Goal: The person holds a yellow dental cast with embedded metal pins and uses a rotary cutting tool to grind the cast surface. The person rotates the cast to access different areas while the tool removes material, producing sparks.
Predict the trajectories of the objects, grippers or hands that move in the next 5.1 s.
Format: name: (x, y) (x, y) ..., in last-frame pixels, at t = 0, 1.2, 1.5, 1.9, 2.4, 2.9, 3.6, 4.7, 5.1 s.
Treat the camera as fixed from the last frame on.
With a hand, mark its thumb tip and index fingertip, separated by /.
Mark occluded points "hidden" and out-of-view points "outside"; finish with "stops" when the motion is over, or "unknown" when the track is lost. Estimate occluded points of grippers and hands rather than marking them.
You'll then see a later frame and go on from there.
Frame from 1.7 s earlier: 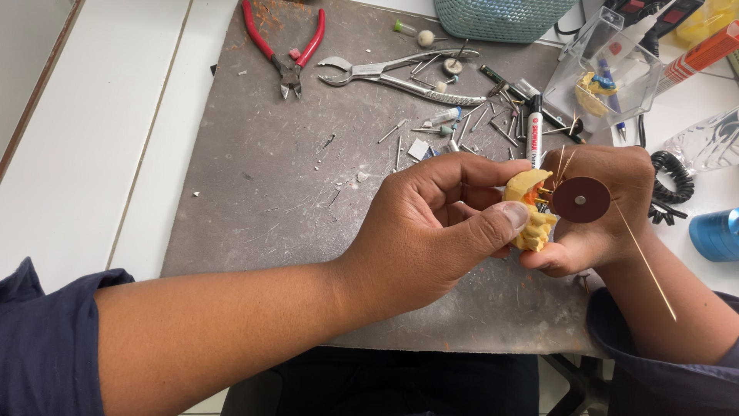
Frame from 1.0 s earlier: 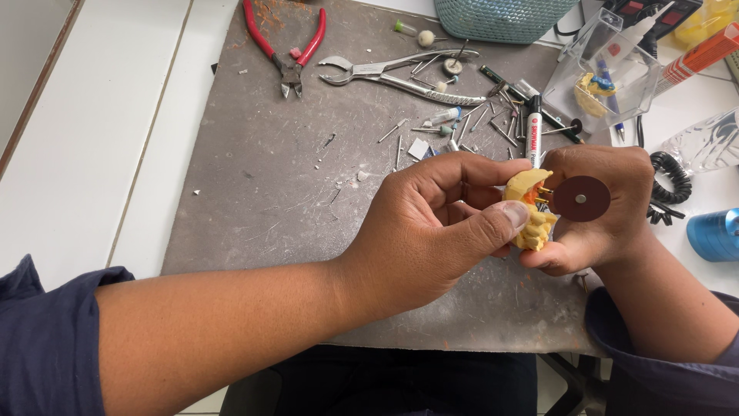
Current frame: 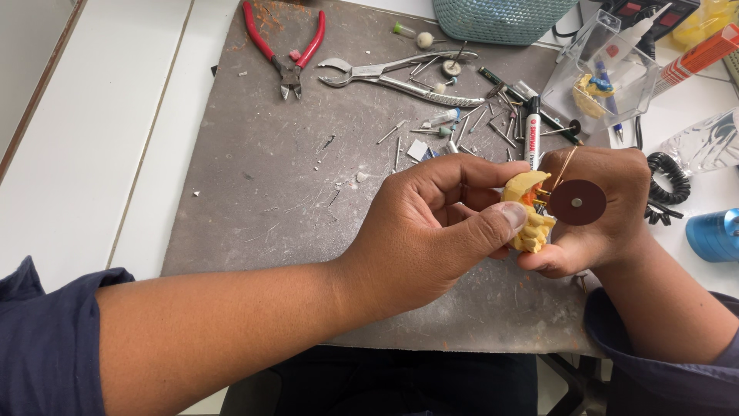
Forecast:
right hand: (525, 264)/(555, 206) (526, 264)/(560, 205) (526, 263)/(557, 204) (527, 264)/(555, 200) (527, 261)/(552, 201) (526, 257)/(569, 201) (527, 260)/(555, 200) stops

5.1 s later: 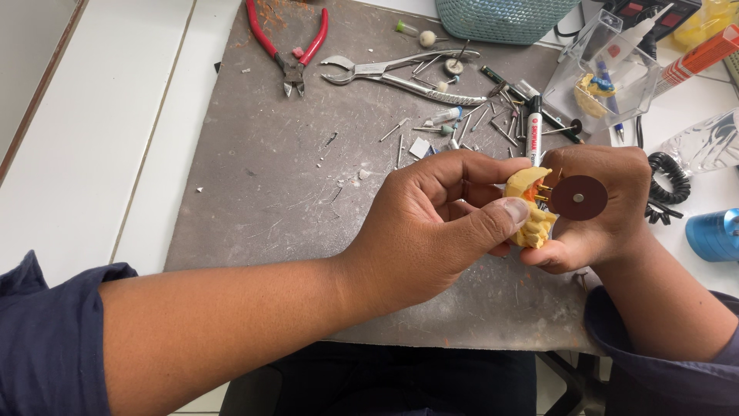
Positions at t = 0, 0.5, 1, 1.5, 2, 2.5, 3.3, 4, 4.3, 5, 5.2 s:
yellow dental cast with metal pins: (531, 208) (531, 208) (532, 209) (531, 209) (530, 201) (527, 230) (523, 232) (521, 225) (518, 221) (530, 218) (525, 213)
rotary tool with brown cutting disc: (578, 198) (581, 198) (578, 200) (578, 199) (605, 199) (607, 224) (596, 229) (587, 227) (580, 227) (574, 219) (565, 218)
left hand: (517, 210)/(528, 180) (516, 210)/(528, 179) (515, 211)/(528, 180) (514, 211)/(526, 180) (525, 223)/(518, 185) (527, 262)/(483, 227) (512, 282)/(472, 237) (519, 285)/(479, 239) (516, 285)/(488, 241) (520, 281)/(529, 193) (528, 267)/(528, 175)
right hand: (525, 258)/(557, 200) (529, 259)/(568, 204) (527, 260)/(554, 204) (525, 258)/(554, 200) (536, 250)/(574, 204) (534, 273)/(582, 220) (528, 285)/(571, 226) (527, 270)/(564, 225) (525, 257)/(563, 225) (523, 252)/(558, 222) (524, 251)/(552, 223)

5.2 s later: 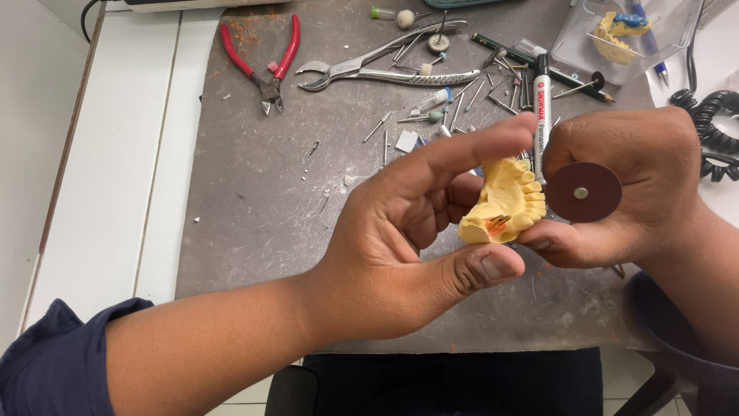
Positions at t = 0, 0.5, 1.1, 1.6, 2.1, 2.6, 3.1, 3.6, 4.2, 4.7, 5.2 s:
yellow dental cast with metal pins: (506, 203) (506, 201) (520, 203) (519, 209) (517, 197) (521, 198) stops
rotary tool with brown cutting disc: (582, 193) (599, 206) (598, 207) (609, 187) (575, 179) (579, 179) (572, 182) (571, 189) stops
left hand: (507, 270)/(512, 155) (467, 198)/(499, 144) (463, 180)/(506, 145) (501, 253)/(497, 139) (520, 248)/(507, 145) (509, 246)/(514, 154) (502, 235)/(516, 152) (518, 236)/(513, 153) (519, 239)/(511, 151) (523, 244)/(511, 156) (521, 248)/(512, 156)
right hand: (532, 240)/(571, 199) (527, 251)/(592, 202) (522, 252)/(584, 197) (539, 246)/(588, 192) (521, 249)/(567, 191) (522, 248)/(570, 188) (515, 244)/(568, 190) (525, 240)/(574, 199) (534, 240)/(583, 199) stops

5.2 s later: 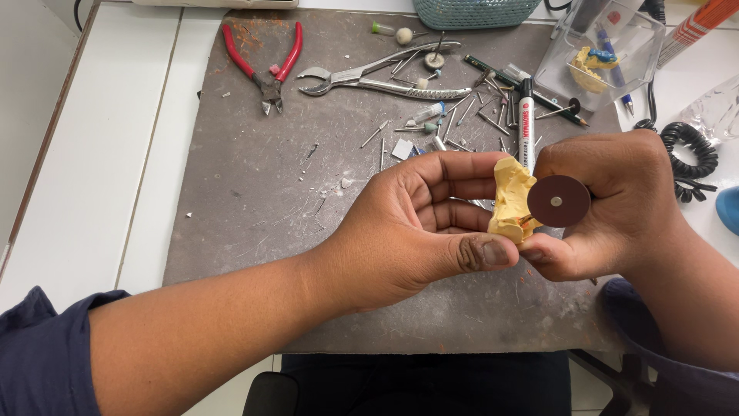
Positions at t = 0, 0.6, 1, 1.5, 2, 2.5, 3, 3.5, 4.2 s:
rotary tool with brown cutting disc: (558, 201) (566, 203) (564, 202) (558, 203) (555, 200) (556, 197) (556, 198) (556, 198) (531, 181)
left hand: (513, 251)/(501, 168) (511, 249)/(509, 169) (497, 248)/(512, 177) (501, 239)/(513, 179) (512, 243)/(511, 182) (514, 242)/(514, 181) (509, 243)/(515, 185) (506, 244)/(512, 185) (478, 219)/(501, 184)
right hand: (524, 248)/(562, 213) (525, 255)/(565, 211) (522, 252)/(563, 214) (521, 251)/(561, 216) (522, 254)/(560, 220) (527, 253)/(565, 216) (526, 253)/(563, 217) (524, 252)/(564, 215) (494, 239)/(513, 203)

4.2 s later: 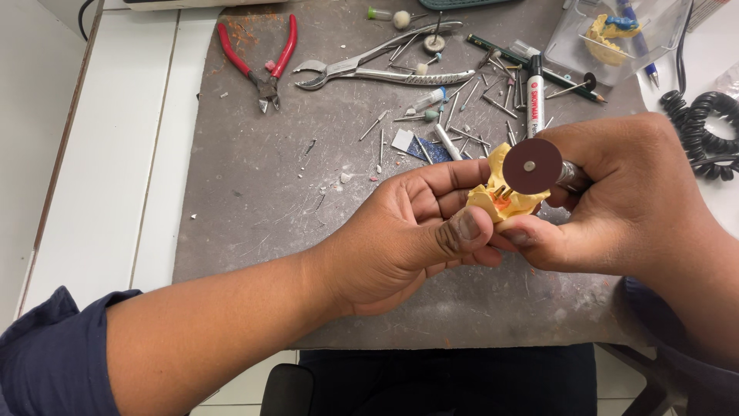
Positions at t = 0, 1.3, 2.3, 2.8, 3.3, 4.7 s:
left hand: (475, 211)/(507, 172) (488, 217)/(510, 168) (490, 223)/(513, 168) (491, 226)/(513, 170) (501, 226)/(513, 170) (506, 225)/(514, 168)
right hand: (498, 231)/(520, 192) (507, 232)/(533, 195) stops

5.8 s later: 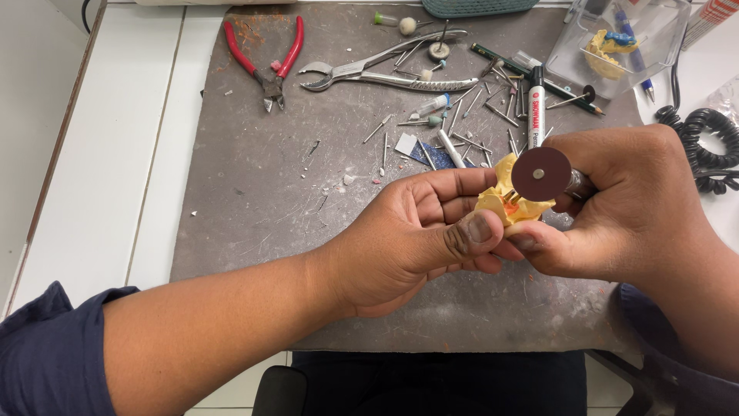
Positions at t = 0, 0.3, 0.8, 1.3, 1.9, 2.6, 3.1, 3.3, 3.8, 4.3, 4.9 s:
left hand: (483, 215)/(517, 184) (484, 215)/(517, 182) (485, 219)/(514, 178) (488, 224)/(515, 179) stops
right hand: (504, 238)/(529, 194) (504, 240)/(538, 201) stops

